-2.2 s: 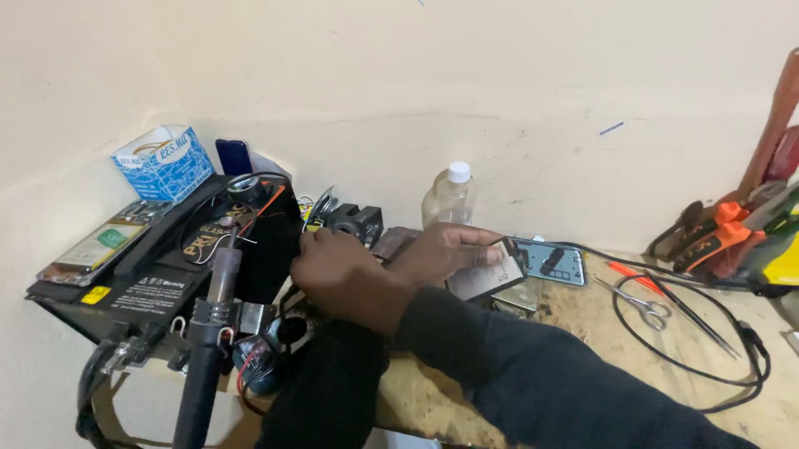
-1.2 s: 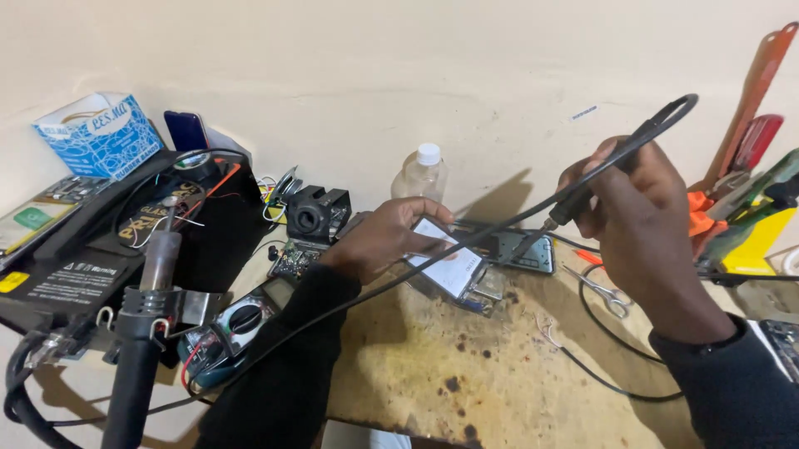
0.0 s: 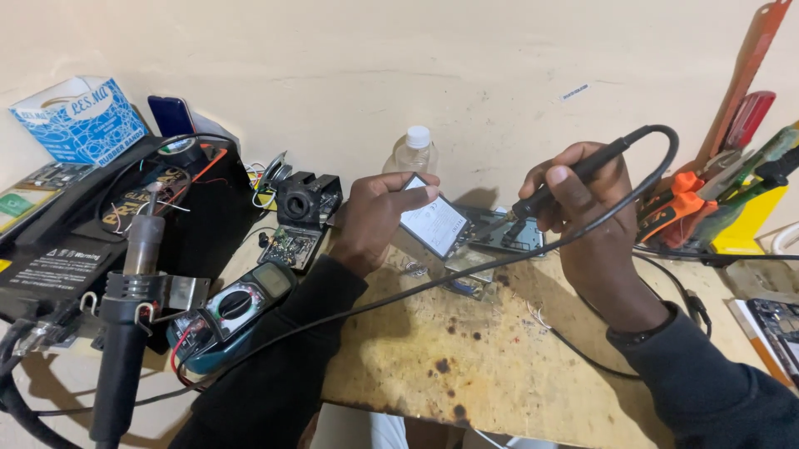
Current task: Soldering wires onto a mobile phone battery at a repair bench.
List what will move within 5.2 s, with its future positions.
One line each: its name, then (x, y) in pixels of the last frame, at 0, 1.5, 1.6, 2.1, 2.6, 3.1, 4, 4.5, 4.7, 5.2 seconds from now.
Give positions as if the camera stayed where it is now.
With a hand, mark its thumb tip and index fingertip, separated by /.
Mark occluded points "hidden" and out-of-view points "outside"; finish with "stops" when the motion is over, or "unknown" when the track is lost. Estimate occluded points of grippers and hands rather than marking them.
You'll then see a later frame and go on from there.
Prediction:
black soldering iron: (559, 183) (553, 207) (553, 207) (553, 208) (555, 205) (556, 203) stops
right hand: (555, 170)/(560, 166) (551, 191)/(558, 183) (550, 192)/(557, 183) (548, 193)/(554, 187) (553, 187)/(557, 187) (553, 185)/(557, 181) (553, 187)/(554, 180) (550, 178)/(557, 177) stops

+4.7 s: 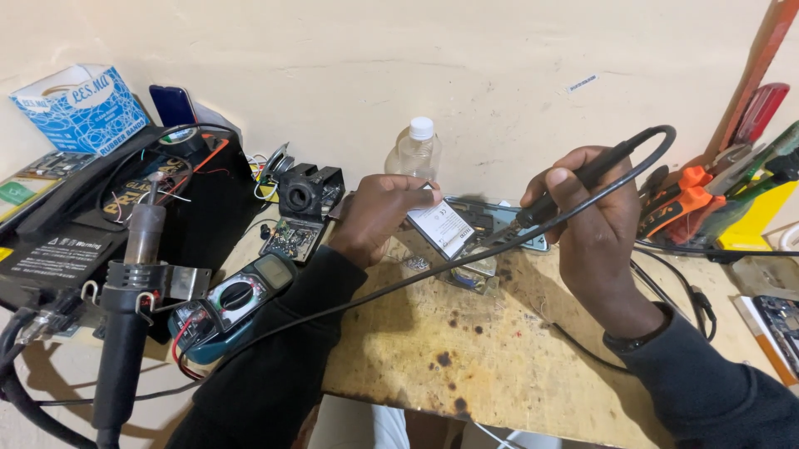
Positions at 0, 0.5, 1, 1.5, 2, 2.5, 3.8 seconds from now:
black soldering iron: (562, 192) (562, 192) (564, 192) (596, 178) (582, 175) (488, 104) (267, 228)
mobile phone battery: (441, 226) (441, 225) (441, 226) (440, 227) (438, 222) (463, 238) (475, 187)
left hand: (439, 199)/(436, 188) (439, 198)/(439, 191) (439, 197)/(442, 190) (438, 196)/(443, 193) (434, 195)/(444, 184) (458, 209)/(453, 205) (457, 194)/(462, 163)
right hand: (556, 172)/(563, 171) (556, 171)/(562, 172) (558, 171)/(564, 171) (597, 155)/(608, 158) (570, 154)/(571, 149) (466, 85)/(471, 88) (596, 111)/(592, 103)

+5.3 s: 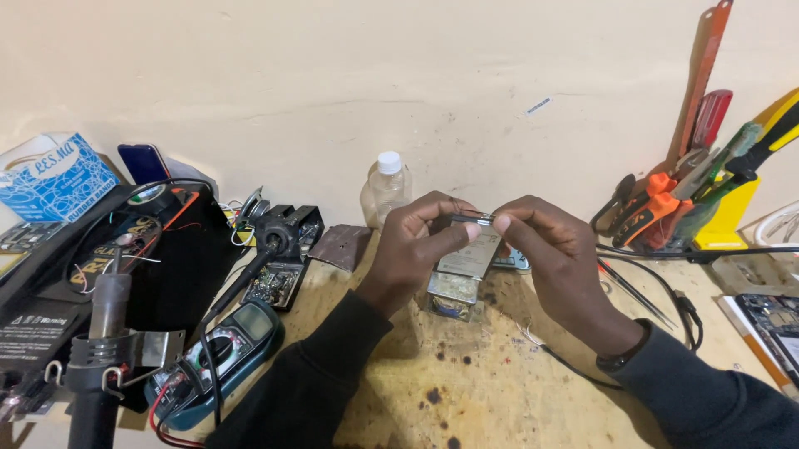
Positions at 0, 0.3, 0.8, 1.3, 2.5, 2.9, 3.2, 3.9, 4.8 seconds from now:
mobile phone battery: (469, 248) (468, 250) (468, 252) (471, 254) (469, 253) (474, 238) (468, 212) (463, 198) (459, 197)
left hand: (481, 228)/(486, 213) (477, 226)/(486, 220) (474, 220)/(482, 216) (476, 220)/(482, 223) (465, 216)/(477, 225) (488, 225)/(492, 211) (470, 231)/(471, 219) (455, 221)/(478, 238) (478, 225)/(473, 243)
right hand: (502, 220)/(490, 227) (500, 219)/(486, 230) (500, 223)/(483, 235) (497, 225)/(482, 235) (501, 224)/(482, 235) (512, 218)/(495, 214) (487, 232)/(484, 209) (497, 233)/(498, 226) (494, 234)/(494, 231)

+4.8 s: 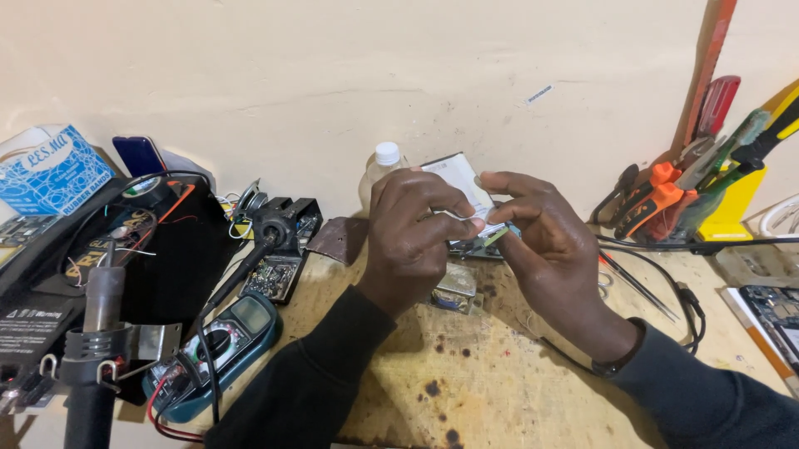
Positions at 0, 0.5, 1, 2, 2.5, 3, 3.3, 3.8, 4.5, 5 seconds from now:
mobile phone battery: (458, 187) (456, 186) (454, 188) (453, 252) (443, 257) (394, 263) (383, 280) (439, 319) stops
small metal transformer block: (453, 288) (453, 288) (453, 288) (453, 288) (453, 288) (453, 288) (448, 279) (462, 212) hidden hidden
left hand: (477, 216)/(472, 235) (476, 215)/(468, 235) (474, 213)/(469, 235) (475, 239)/(475, 215) (466, 245)/(466, 230) (418, 247)/(420, 235) (415, 268)/(418, 252) (457, 307)/(467, 297) (295, 134)/(295, 130) (401, 172)/(401, 178)
right hand: (493, 225)/(493, 222) (494, 231)/(489, 233) (493, 233)/(487, 238) (496, 213)/(475, 219) (484, 219)/(471, 233) (455, 272)/(449, 241) (454, 300)/(444, 256) (470, 223)/(475, 194) (315, 237)/(330, 221) (493, 222)/(478, 221)

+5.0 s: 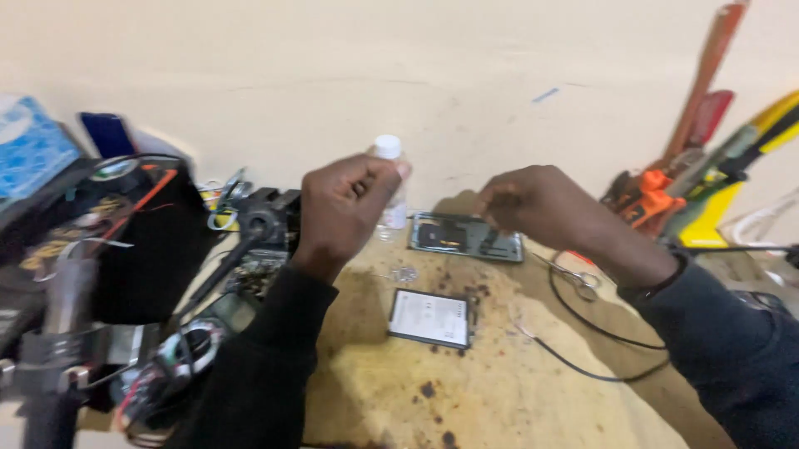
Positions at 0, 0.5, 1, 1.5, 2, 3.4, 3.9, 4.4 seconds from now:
left hand: (410, 162)/(410, 168) (470, 235)/(472, 233) (468, 219)/(473, 237) (461, 218)/(470, 212) (456, 214)/(464, 212) (459, 223)/(452, 222) (463, 226)/(457, 226) (451, 217)/(458, 226)
right hand: (496, 217)/(480, 215) (527, 253)/(524, 246) (477, 239)/(473, 232) (481, 220)/(481, 217) (474, 221)/(473, 217) (477, 244)/(475, 247) (476, 218)/(469, 214) (477, 215)/(474, 198)

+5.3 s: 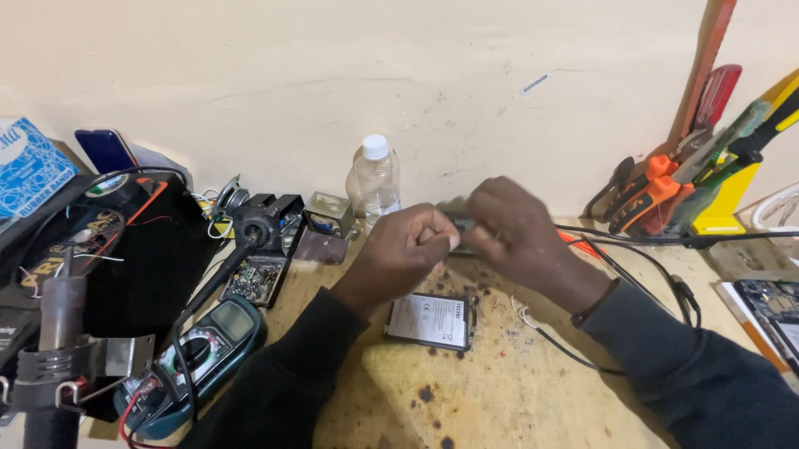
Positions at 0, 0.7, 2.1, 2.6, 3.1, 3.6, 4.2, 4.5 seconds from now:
left hand: (444, 241)/(457, 243) (450, 237)/(448, 233) (437, 218)/(455, 225) (446, 233)/(454, 227) (440, 237)/(443, 228) (446, 231)/(454, 223) (445, 243)/(449, 228) (448, 219)/(454, 236)
right hand: (466, 226)/(471, 221) (465, 227)/(453, 210) (465, 222)/(458, 228) (466, 221)/(459, 227) (463, 223)/(457, 229) (468, 223)/(462, 230) stops

